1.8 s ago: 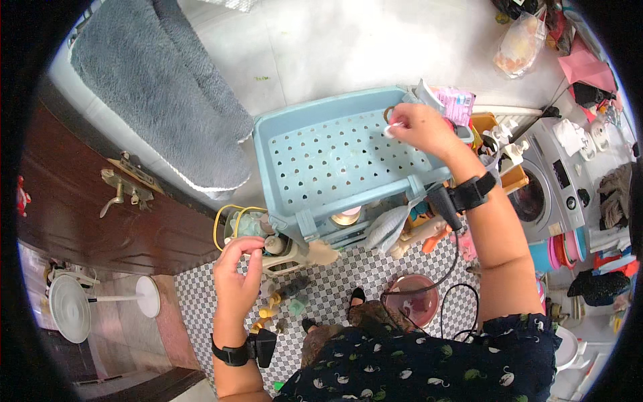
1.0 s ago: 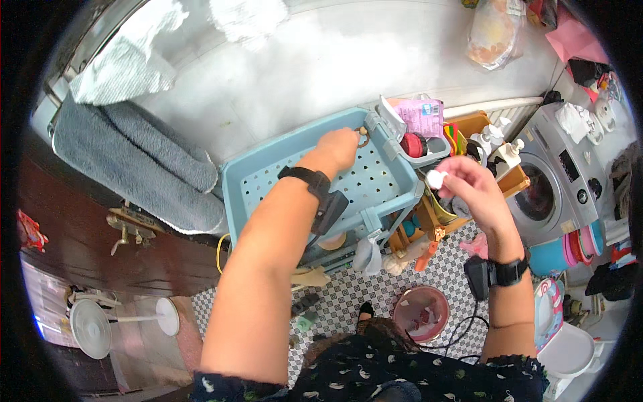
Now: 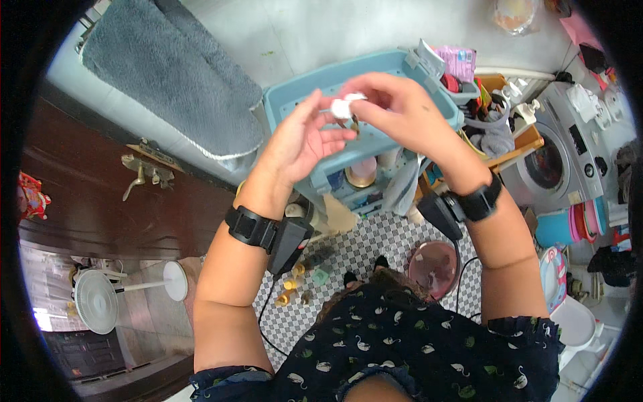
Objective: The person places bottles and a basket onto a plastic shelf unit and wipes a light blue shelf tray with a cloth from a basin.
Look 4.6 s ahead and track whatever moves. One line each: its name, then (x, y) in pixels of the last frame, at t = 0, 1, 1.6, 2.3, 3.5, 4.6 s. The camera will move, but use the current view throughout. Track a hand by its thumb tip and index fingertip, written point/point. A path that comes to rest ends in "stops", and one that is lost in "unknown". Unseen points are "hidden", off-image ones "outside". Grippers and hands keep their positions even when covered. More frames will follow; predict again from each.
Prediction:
small white plastic cap: (343, 107) (391, 241) (435, 249) (415, 272) (453, 278) hidden
brown hair tie: (350, 124) (413, 225) hidden hidden hidden hidden
dark red cloth: (441, 268) (441, 268) (441, 268) (425, 270) (471, 275) (480, 276)
left hand: (330, 97)/(341, 98) (404, 222)/(407, 220) (441, 251)/(440, 253) (416, 269)/(416, 272) (462, 273)/(460, 274) (482, 275)/(478, 274)
right hand: (354, 107)/(345, 97) (472, 305)/(473, 299) (450, 297)/(455, 291) (423, 278)/(428, 273) (466, 286)/(473, 277) (493, 281)/(496, 278)

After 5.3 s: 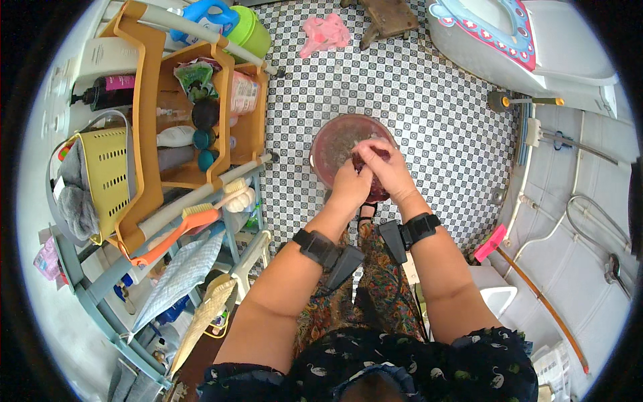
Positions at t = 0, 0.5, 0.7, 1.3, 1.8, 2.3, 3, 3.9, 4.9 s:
dark red cloth: (373, 171) (370, 164) (365, 169) (344, 181) (358, 165) (325, 245) (76, 318) (118, 314) (121, 310)
left hand: (369, 161)/(368, 156) (369, 154)/(364, 159) (376, 149)/(378, 157) (367, 138)/(378, 149) (373, 133)/(379, 144) (313, 179)/(335, 167) (91, 371)/(87, 357) (136, 360)/(132, 356) (138, 360)/(132, 358)
right hand: (361, 152)/(359, 149) (380, 132)/(371, 142) (387, 137)/(381, 144) (382, 137)/(377, 145) (398, 115)/(389, 130) (409, 123)/(379, 125) unknown

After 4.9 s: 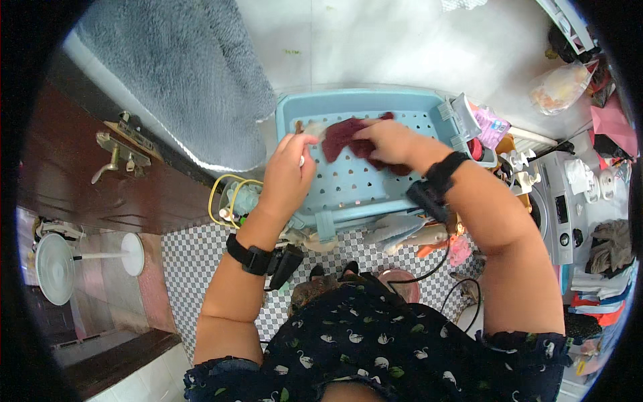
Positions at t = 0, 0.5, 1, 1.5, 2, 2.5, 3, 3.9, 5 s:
small white plastic cap: (301, 161) (299, 161) (300, 162) (304, 159) (302, 160) (298, 164) (297, 167) (301, 171) (305, 175)
brown hair tie: (299, 127) (297, 128) (296, 129) (299, 127) (294, 129) (288, 134) (294, 132) (301, 136) (309, 139)
dark red cloth: (360, 141) (335, 180) (341, 193) (357, 160) (391, 177) (357, 189) (347, 185) (329, 119) (344, 105)
left hand: (306, 154)/(312, 142) (307, 150)/(313, 142) (307, 152)/(313, 141) (311, 150)/(318, 141) (310, 153)/(316, 142) (304, 152)/(310, 143) (307, 158)/(313, 148) (310, 164)/(318, 156) (308, 167)/(317, 159)
right hand: (372, 156)/(357, 141) (357, 190)/(340, 171) (354, 197)/(332, 188) (352, 165)/(338, 154) (419, 178)/(397, 175) (385, 195)/(365, 192) (371, 189)/(356, 176) (335, 109)/(330, 92) (367, 111)/(360, 94)

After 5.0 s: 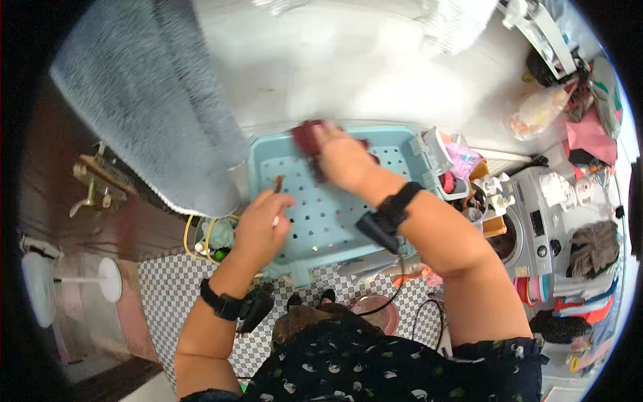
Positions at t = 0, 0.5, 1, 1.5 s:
small white plastic cap: (275, 221) (274, 220) (263, 223) (253, 225)
brown hair tie: (278, 184) (279, 183) (222, 193) hidden
dark red cloth: (313, 144) (379, 153) (302, 165) (259, 188)
left hand: (278, 213)/(287, 205) (278, 211)/(287, 203) (253, 211)/(243, 197) (273, 226)/(263, 200)
right hand: (337, 149)/(330, 132) (385, 138)/(385, 129) (295, 150)/(289, 129) (275, 195)/(251, 184)

